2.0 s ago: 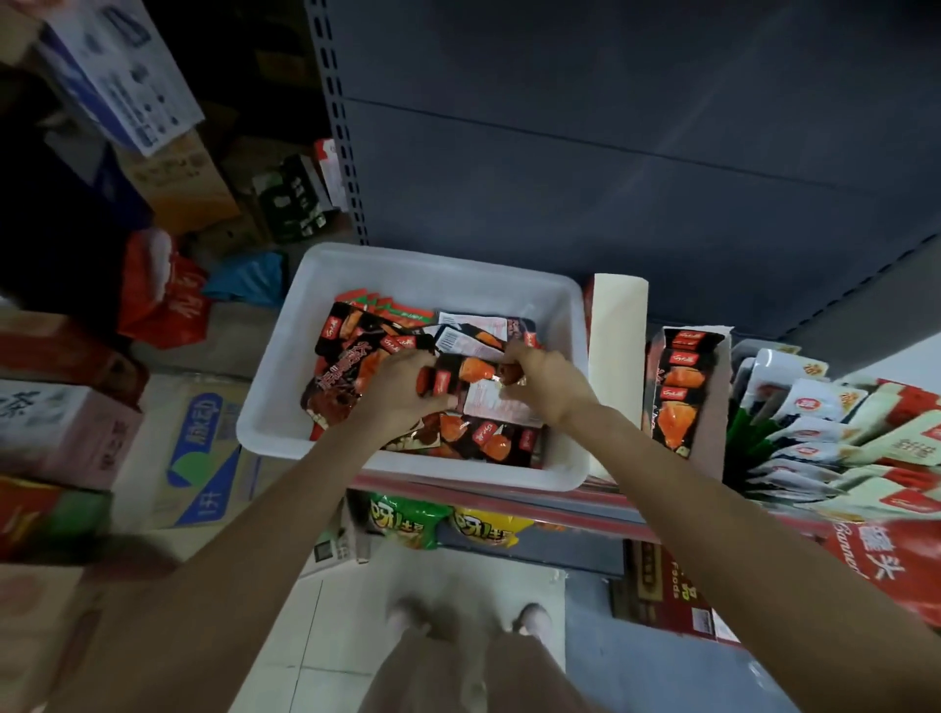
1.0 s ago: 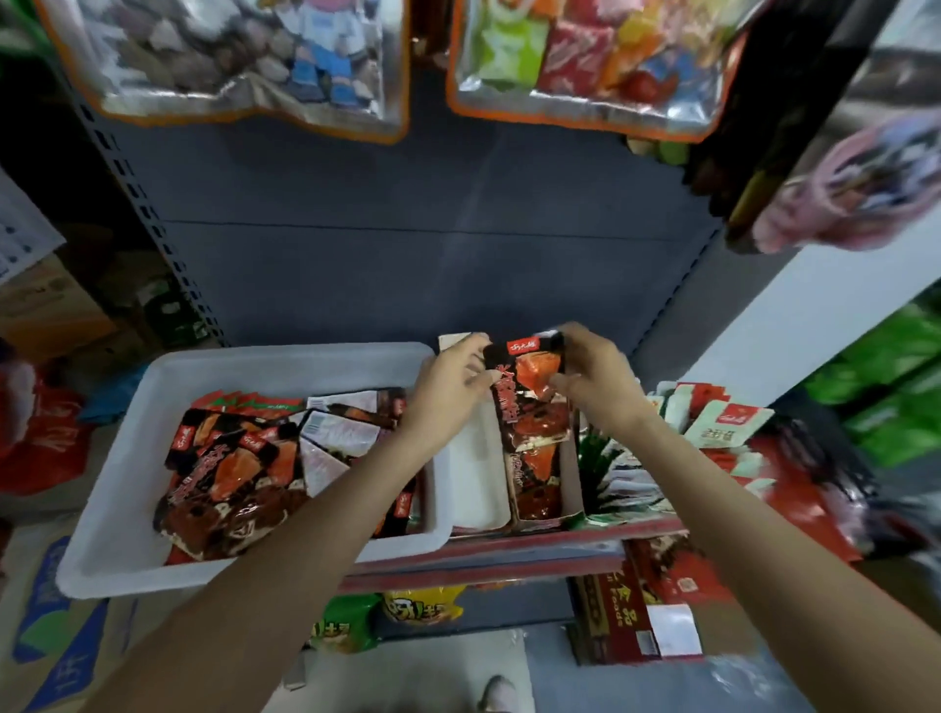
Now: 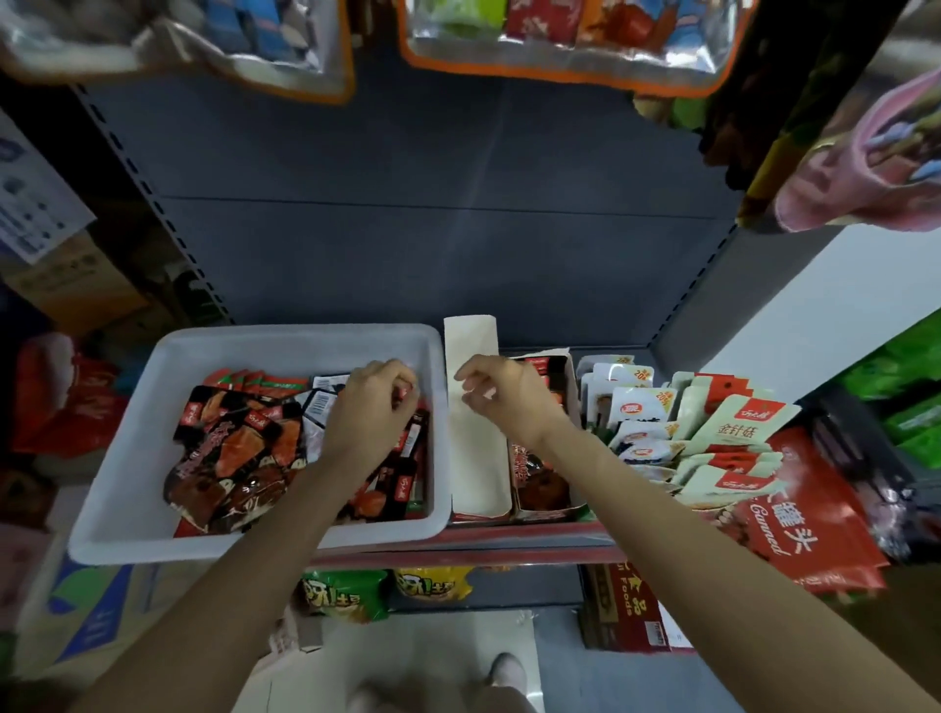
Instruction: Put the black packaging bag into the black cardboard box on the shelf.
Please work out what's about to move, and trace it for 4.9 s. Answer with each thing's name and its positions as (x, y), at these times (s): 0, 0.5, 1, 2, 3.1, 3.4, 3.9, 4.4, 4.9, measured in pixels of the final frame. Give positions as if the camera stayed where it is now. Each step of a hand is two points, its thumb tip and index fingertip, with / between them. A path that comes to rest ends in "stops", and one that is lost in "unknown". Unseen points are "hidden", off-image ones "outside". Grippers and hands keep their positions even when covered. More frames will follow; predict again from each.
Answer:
black snack packet: hidden hidden (335, 399) (547, 397) (530, 452) stops
black snack packet: hidden hidden hidden hidden hidden (340, 450) (340, 438) (351, 462) (436, 381)
left hand: (411, 389)/(412, 381) (312, 488)/(273, 409) (311, 496)/(284, 396) (514, 380)/(504, 376) (391, 400)/(405, 370) (312, 460)/(300, 407) (300, 479)/(327, 413) (336, 492)/(352, 451) (396, 370)/(405, 376)
right hand: (469, 396)/(459, 380) (334, 498)/(338, 423) (357, 420)/(361, 393) (557, 365)/(551, 348) (454, 391)/(455, 368) (349, 465)/(358, 406) (381, 437)/(370, 422) (352, 491)/(372, 460) (453, 357)/(458, 359)

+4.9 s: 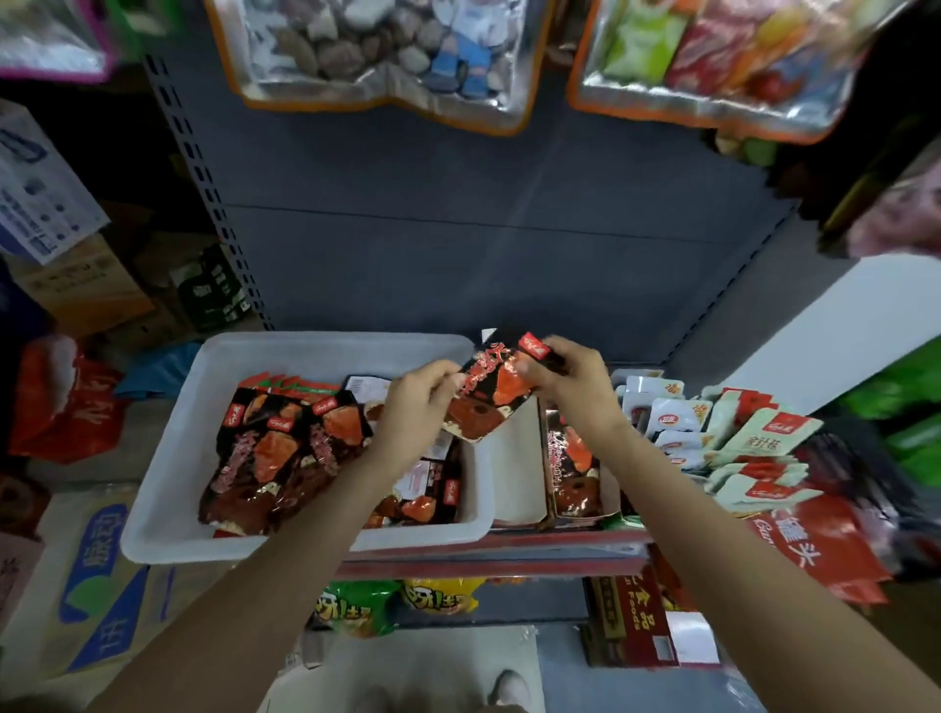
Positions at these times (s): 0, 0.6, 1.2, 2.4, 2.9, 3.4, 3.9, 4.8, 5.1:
black snack packet: (497, 387) (602, 409) (585, 418) (581, 459) (581, 459) (581, 459) (581, 459) hidden hidden
black snack packet: hidden hidden hidden hidden hidden (379, 466) (393, 422) (594, 439) (589, 455)
left hand: (458, 375)/(464, 381) (549, 392)/(542, 366) (544, 380)/(547, 383) (520, 400)/(526, 384) (372, 472)/(349, 405) (364, 506)/(355, 429) (410, 464)/(409, 436) (569, 421)/(574, 394) (565, 411)/(563, 399)
right hand: (515, 364)/(523, 366) (603, 376)/(600, 370) (586, 383)/(578, 374) (557, 405)/(550, 393) (405, 461)/(410, 404) (403, 468)/(389, 433) (417, 424)/(409, 394) (600, 399)/(585, 395) (587, 407)/(579, 400)

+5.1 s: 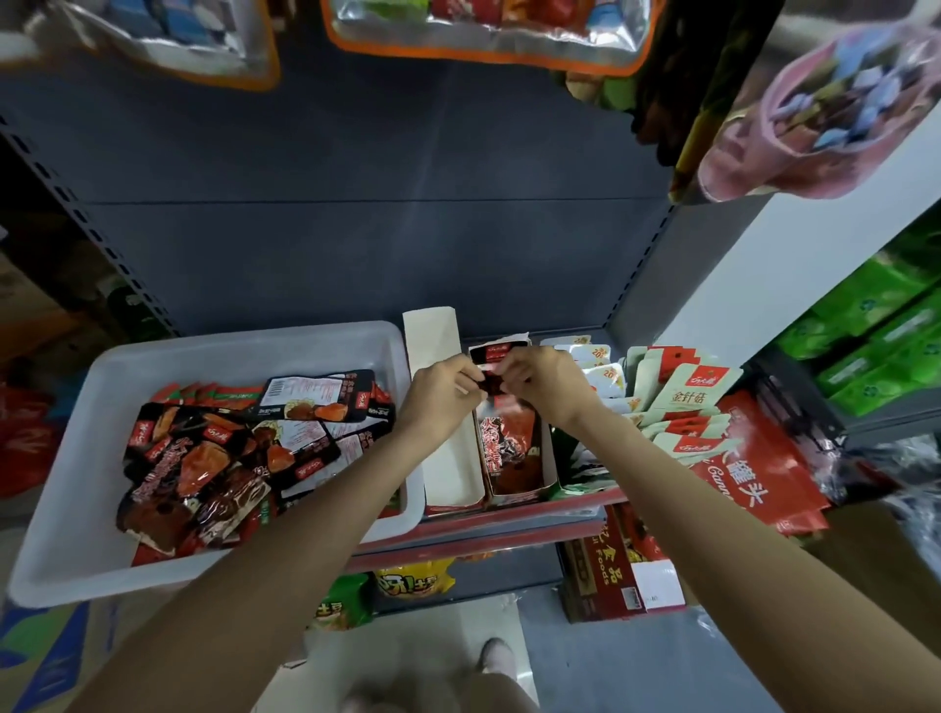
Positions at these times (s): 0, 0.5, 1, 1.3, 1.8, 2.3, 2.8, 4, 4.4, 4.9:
black snack packet: hidden (323, 419) (299, 436) (352, 427) (501, 378) (513, 393) (512, 438) (512, 438) (512, 438) hidden
black snack packet: hidden hidden hidden hidden hidden hidden hidden (330, 378) (449, 381) (522, 400)
left hand: (484, 390)/(482, 378) (309, 432)/(290, 402) (295, 468)/(269, 407) (352, 462)/(352, 401) (487, 380)/(478, 354) (492, 361)/(497, 344) (459, 380)/(457, 368) (304, 386)/(307, 380) (441, 393)/(430, 395) (496, 380)/(498, 364)
right hand: (507, 383)/(499, 376) (361, 421)/(351, 395) (356, 427)/(342, 408) (365, 384)/(344, 391) (527, 358)/(531, 359) (540, 359)/(526, 343) (494, 375)/(488, 362) (353, 359)/(356, 357) (467, 328)/(462, 331) (519, 361)/(507, 358)

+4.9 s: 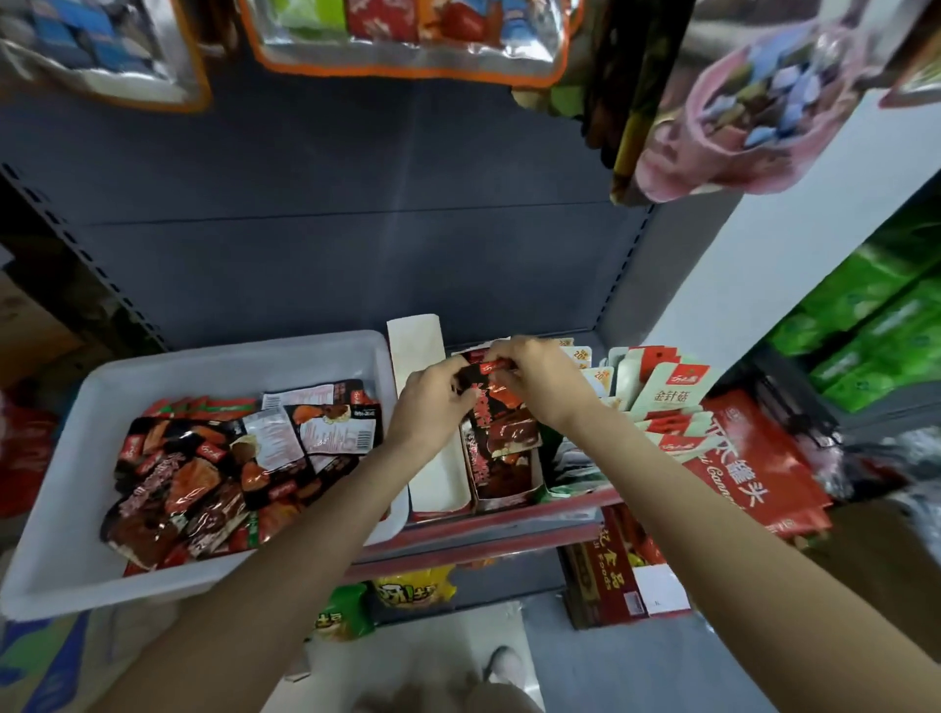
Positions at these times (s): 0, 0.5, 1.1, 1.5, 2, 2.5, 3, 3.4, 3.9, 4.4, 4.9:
black snack packet: (501, 404) (502, 441) (492, 441) (492, 441) (492, 441) (492, 441) hidden hidden hidden hidden hidden
black snack packet: (338, 432) (338, 432) (338, 432) (329, 436) (318, 403) (463, 377) (498, 410) (498, 410) (500, 442) stops
left hand: (476, 385)/(478, 370) (465, 399)/(467, 392) (312, 475)/(279, 405) (296, 488)/(270, 422) (297, 376)/(305, 393) (439, 364)/(429, 367) (471, 390)/(470, 381) (469, 391)/(458, 393) (466, 393)/(468, 384) (284, 457)/(267, 421) (262, 439)/(278, 426)
right hand: (498, 365)/(486, 363) (492, 400)/(481, 394) (338, 437)/(330, 406) (329, 450)/(341, 398) (297, 435)/(302, 419) (477, 353)/(470, 302) (510, 373)/(502, 362) (510, 373)/(500, 366) (492, 388)/(491, 387) (318, 446)/(319, 414) (307, 467)/(297, 420)

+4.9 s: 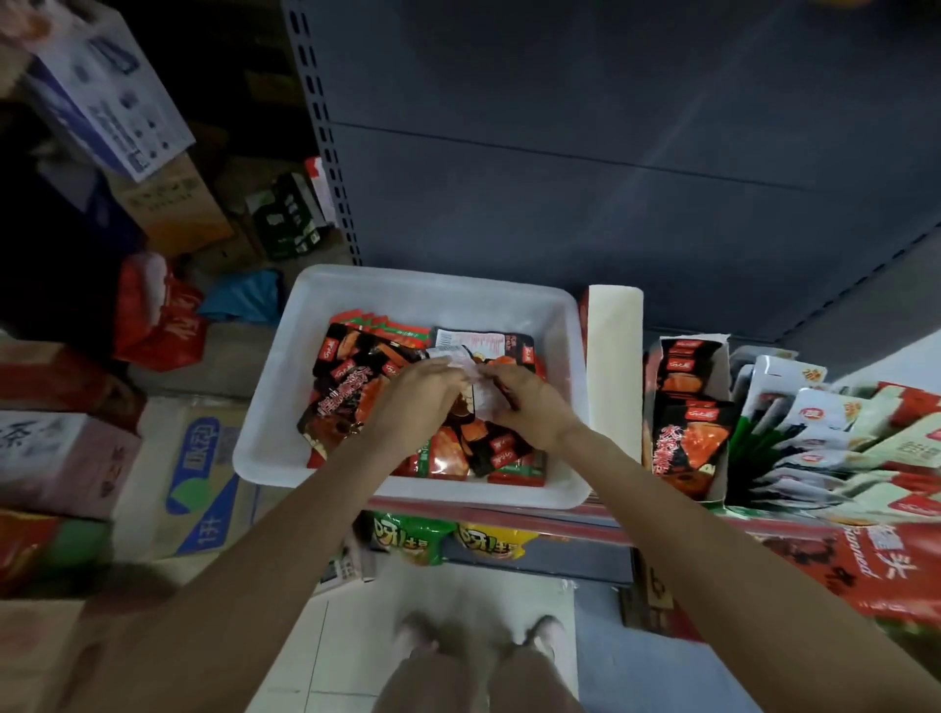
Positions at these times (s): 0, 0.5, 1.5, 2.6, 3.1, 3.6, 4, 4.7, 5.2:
black snack packet: (463, 379) (559, 361) (719, 438) (704, 446) (705, 443) (703, 442) (703, 443) (699, 440) (694, 441)
left hand: (461, 375)/(471, 366) (544, 345)/(536, 330) (709, 401)/(714, 366) (681, 424)/(676, 377) (641, 454)/(697, 465) (634, 456)/(682, 470) (635, 443)/(688, 462) (681, 480)/(641, 383) (662, 483)/(635, 388)
right hand: (487, 412)/(481, 363) (588, 343)/(583, 352) (728, 397)/(721, 386) (730, 405)/(715, 378) (739, 405)/(706, 380) (733, 411)/(706, 372) (733, 406)/(701, 370) (736, 409)/(702, 371) (741, 409)/(701, 371)

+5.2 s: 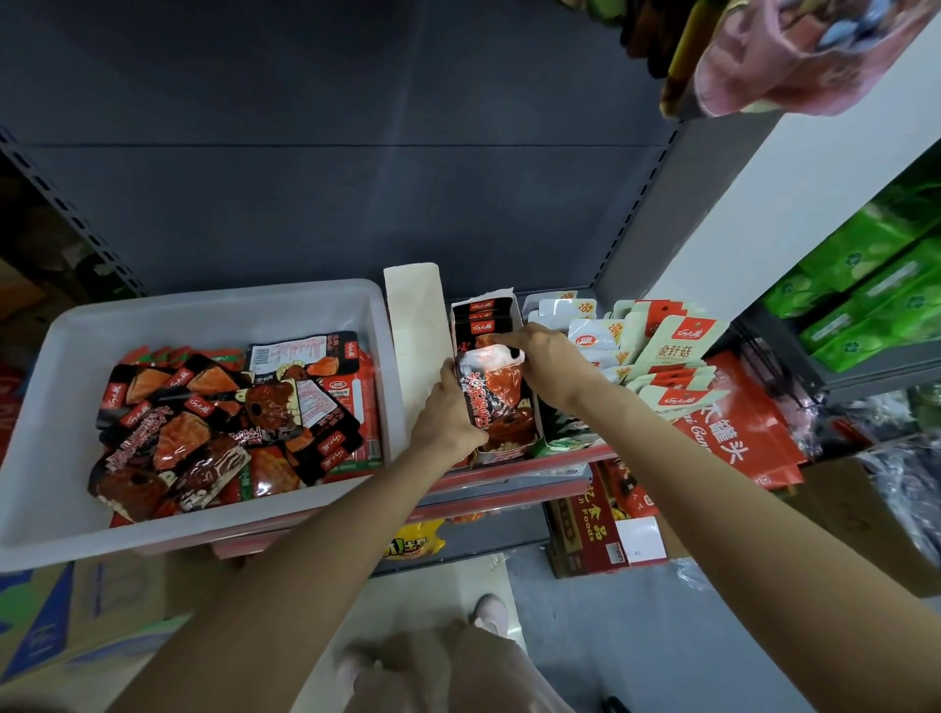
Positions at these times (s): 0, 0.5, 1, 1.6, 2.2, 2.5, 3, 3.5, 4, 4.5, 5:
black snack packet: hidden hidden hidden (220, 422) (383, 341) (500, 364) (499, 379) (501, 398) stops
left hand: (489, 440)/(451, 358) (466, 374)/(454, 342) (260, 441)/(236, 379) (180, 396)/(181, 395) (372, 335)/(371, 320) (490, 370)/(481, 349) (478, 370)/(471, 356) (477, 390)/(477, 381) (476, 384)/(476, 378) (457, 366)/(470, 346) (456, 342)/(466, 350)
right hand: (526, 353)/(490, 328) (514, 352)/(485, 336) (311, 420)/(303, 369) (309, 412)/(301, 412) (386, 340)/(405, 288) (515, 339)/(501, 306) (511, 347)/(501, 338) (516, 360)/(498, 348) (516, 369)/(499, 339) (515, 372)/(491, 336) (511, 395)/(495, 368)

